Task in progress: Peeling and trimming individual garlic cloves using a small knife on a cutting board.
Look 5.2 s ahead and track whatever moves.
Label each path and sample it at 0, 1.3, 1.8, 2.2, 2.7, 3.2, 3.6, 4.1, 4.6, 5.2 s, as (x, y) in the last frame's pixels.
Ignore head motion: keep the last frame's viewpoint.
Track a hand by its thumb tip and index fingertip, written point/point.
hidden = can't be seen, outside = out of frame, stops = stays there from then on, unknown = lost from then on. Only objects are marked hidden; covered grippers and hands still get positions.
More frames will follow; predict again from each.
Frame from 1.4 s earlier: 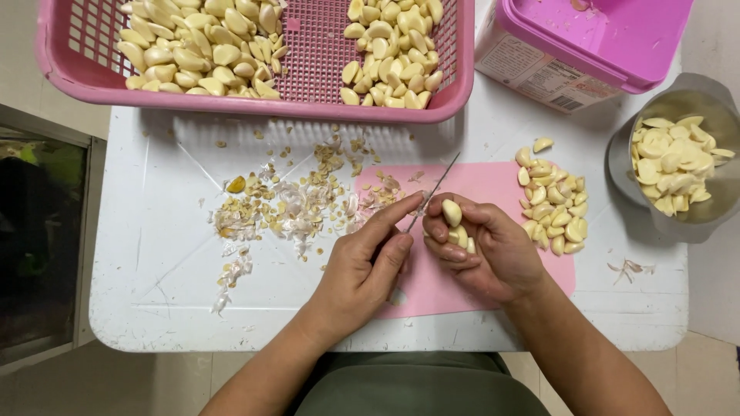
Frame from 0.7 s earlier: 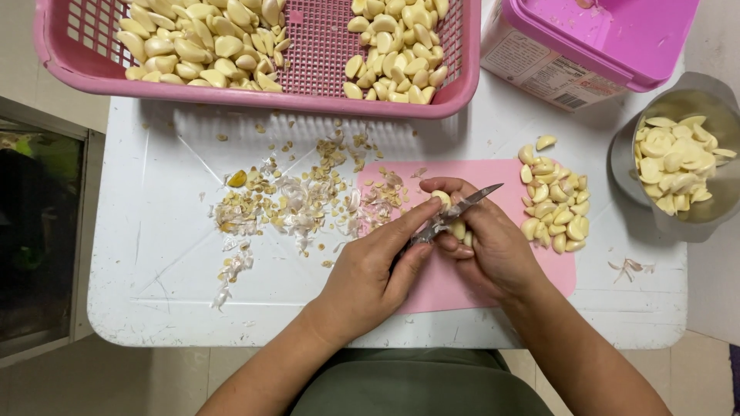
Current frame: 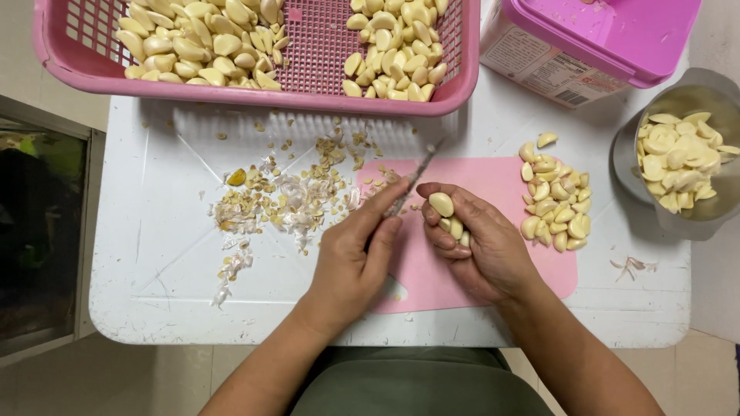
small paring knife: (404, 194) (448, 215) (388, 190) (355, 179) (361, 179) (402, 190) (392, 189) (405, 199) (490, 239) (488, 231)
handful of garlic cloves: (450, 218) (449, 218) (458, 195) hidden hidden hidden hidden hidden hidden hidden
garlic clove: hidden hidden hidden hidden hidden hidden hidden (560, 168) (489, 223) (486, 228)
left hand: (392, 220)/(408, 177) (422, 247)/(437, 209) (381, 223)/(388, 182) (353, 220)/(350, 173) (359, 217)/(356, 176) (393, 224)/(398, 201) (384, 226)/(388, 183) (396, 235)/(399, 199) (465, 273)/(474, 220) (462, 265)/(477, 230)
right hand: (456, 193)/(426, 190) (448, 201)/(428, 192) (452, 178)/(428, 176) (359, 68)/(355, 71) (434, 58)/(417, 59) (578, 171)/(564, 158) (565, 172)/(556, 164) (565, 172)/(570, 164) (504, 230)/(498, 215) (487, 242)/(502, 206)

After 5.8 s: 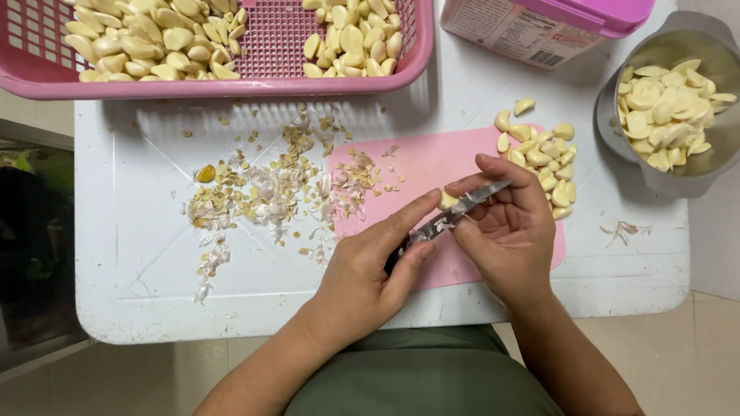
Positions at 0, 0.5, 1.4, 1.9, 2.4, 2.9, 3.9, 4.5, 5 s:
small paring knife: (450, 215) (401, 182) (451, 213) (443, 209) (430, 196) (428, 203) (411, 210) (376, 183) (392, 193)
left hand: (428, 249)/(435, 197) (391, 218)/(400, 178) (428, 246)/(438, 199) (426, 240)/(437, 198) (413, 229)/(420, 212) (411, 233)/(418, 224) (387, 244)/(395, 219) (359, 219)/(353, 183) (374, 228)/(375, 189)
right hand: (457, 218)/(479, 164) (453, 213)/(485, 157) (455, 211)/(488, 154) (450, 212)/(492, 151) (446, 208)/(485, 145) (444, 210)/(485, 146) (448, 218)/(479, 146) (678, 125)/(682, 103) (563, 155)/(557, 136)

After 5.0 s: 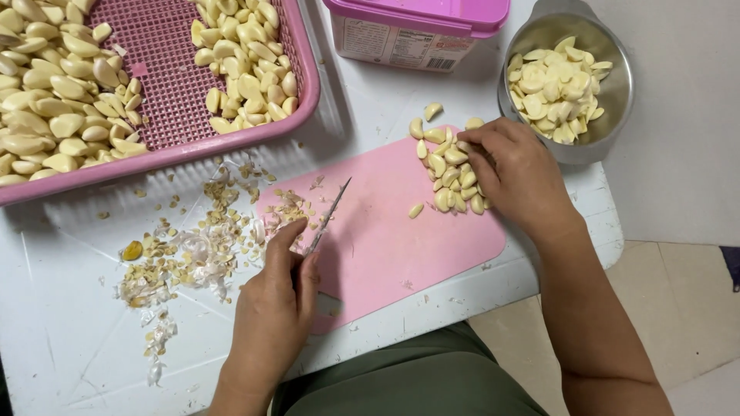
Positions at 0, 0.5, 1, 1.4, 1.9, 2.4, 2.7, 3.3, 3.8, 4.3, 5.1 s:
small paring knife: (320, 226) (365, 234) (372, 242) (369, 242) (366, 240) (347, 241) (372, 258) (365, 248) (339, 239) (367, 258) (364, 260)
plump garlic clove: hidden (406, 202) (385, 226) stops
left hand: (311, 266)/(303, 227) (349, 269)/(353, 224) (353, 276)/(352, 243) (351, 276)/(354, 243) (346, 277)/(359, 250) (337, 278)/(335, 242) (355, 289)/(356, 247) (347, 284)/(354, 249) (328, 276)/(339, 238) (352, 288)/(356, 250) (352, 289)/(349, 242)
right hand: (471, 152)/(462, 135) (406, 212)/(391, 195) (379, 235)/(360, 224) (380, 237)/(364, 223) (386, 237)/(374, 215) (388, 239)/(376, 210) (386, 237)/(381, 216) (386, 238)/(375, 217) (388, 242)/(374, 216) (383, 244)/(376, 218) (378, 245)/(374, 200)

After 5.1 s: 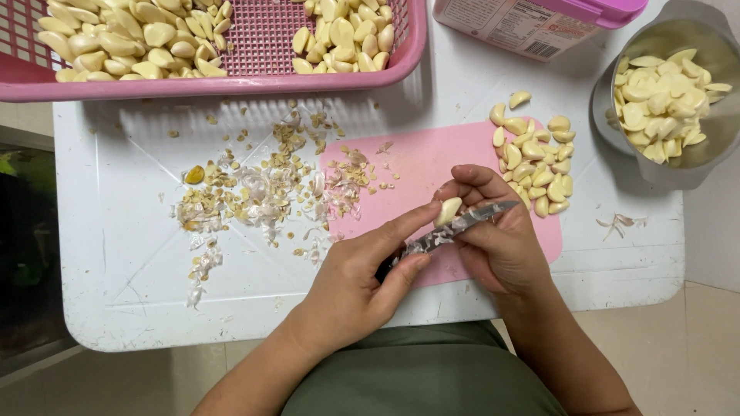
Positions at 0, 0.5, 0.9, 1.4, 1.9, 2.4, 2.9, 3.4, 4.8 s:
small paring knife: (445, 232) (420, 201) (450, 232) (446, 222) (368, 175) (358, 182) (377, 176) (385, 184) (396, 210)
plump garlic clove: (447, 210) (452, 211) (450, 210) (448, 203) (430, 185) (376, 45) stops
garlic clove: hidden hidden hidden hidden hidden hidden hidden (456, 192) (443, 250)
left hand: (425, 259)/(433, 210) (401, 238)/(417, 197) (426, 261)/(442, 219) (422, 252)/(444, 217) (358, 206)/(367, 167) (356, 209)/(360, 176) (369, 210)/(369, 181) (372, 214)/(380, 186) (362, 280)/(390, 221)
right hand: (449, 222)/(455, 176) (460, 220)/(458, 185) (455, 222)/(454, 192) (458, 221)/(452, 183) (444, 193)/(428, 160) (425, 26)/(406, 4) (492, 121)/(506, 106) (458, 199)/(461, 195) (441, 262)/(434, 240)

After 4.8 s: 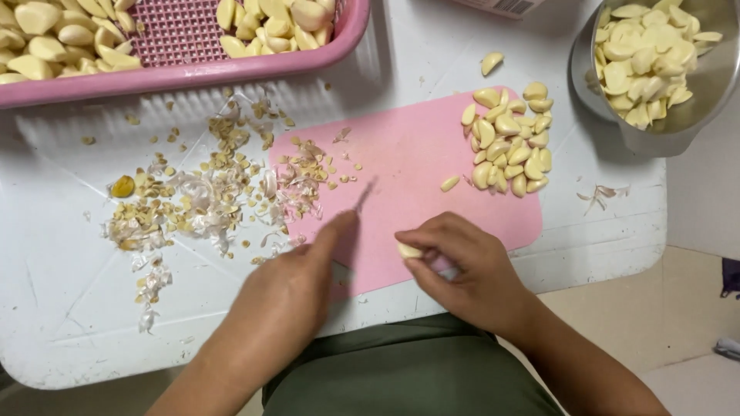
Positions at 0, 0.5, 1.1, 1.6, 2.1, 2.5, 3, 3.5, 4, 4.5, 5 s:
small paring knife: (357, 206) (353, 214) (376, 209) (379, 212) (374, 219) (379, 234) (381, 239) (385, 235) (345, 228) (333, 256) (398, 248)
garlic clove: (409, 248) (477, 213) (562, 169) (498, 194) (438, 217) (435, 223) (433, 227) (433, 229) (436, 233) (438, 238) hidden
slender garlic clove: (450, 183) (444, 187) hidden hidden (402, 215) (406, 218) (407, 219) (407, 219) (423, 227) (425, 218) (413, 216)
left hand: (325, 286)/(350, 218) (307, 294)/(340, 229) (340, 277)/(360, 226) (343, 278)/(366, 227) (334, 287)/(364, 231) (334, 308)/(367, 249) (336, 311)/(368, 252) (336, 311)/(374, 246) (308, 303)/(336, 236) (306, 297)/(332, 258) (375, 283)/(385, 229)
right hand: (408, 261)/(398, 239) (449, 186)/(442, 175) (534, 157)/(527, 150) (502, 159)/(500, 150) (404, 221)/(417, 221) (404, 225)/(409, 223) (402, 225)/(411, 225) (402, 225)/(410, 221) (430, 225)/(418, 217) (431, 215)/(421, 202) (413, 228)/(416, 208)

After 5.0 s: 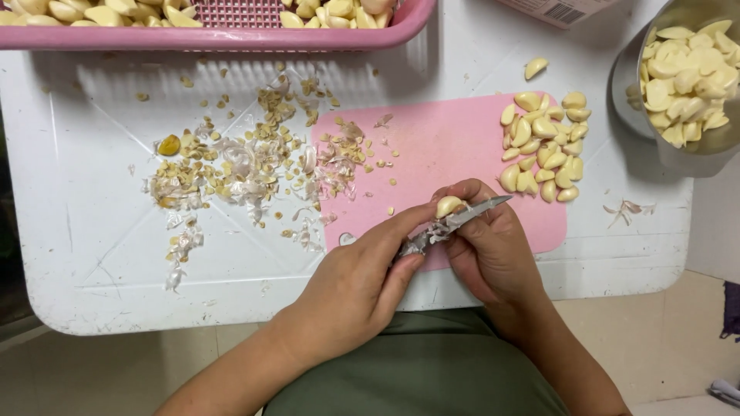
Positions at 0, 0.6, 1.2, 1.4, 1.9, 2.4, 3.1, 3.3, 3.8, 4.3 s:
small paring knife: (443, 228) (450, 211) (449, 217) (449, 215) (450, 212) (451, 211) (451, 205) (446, 200) (449, 210) (450, 202)
left hand: (416, 260)/(431, 209) (417, 246)/(440, 206) (418, 248)/(440, 196) (420, 247)/(441, 201) (422, 247)/(437, 190) (422, 246)/(437, 192) (423, 240)/(437, 192) (420, 238)/(437, 194) (417, 243)/(437, 191) (418, 246)/(438, 195)
right hand: (450, 216)/(454, 197) (458, 205)/(455, 193) (454, 214)/(454, 195) (451, 215)/(454, 197) (460, 213)/(459, 199) (461, 214)/(455, 186) (457, 216)/(467, 200) (457, 214)/(468, 201) (458, 209)/(460, 192) (451, 208)/(463, 203)

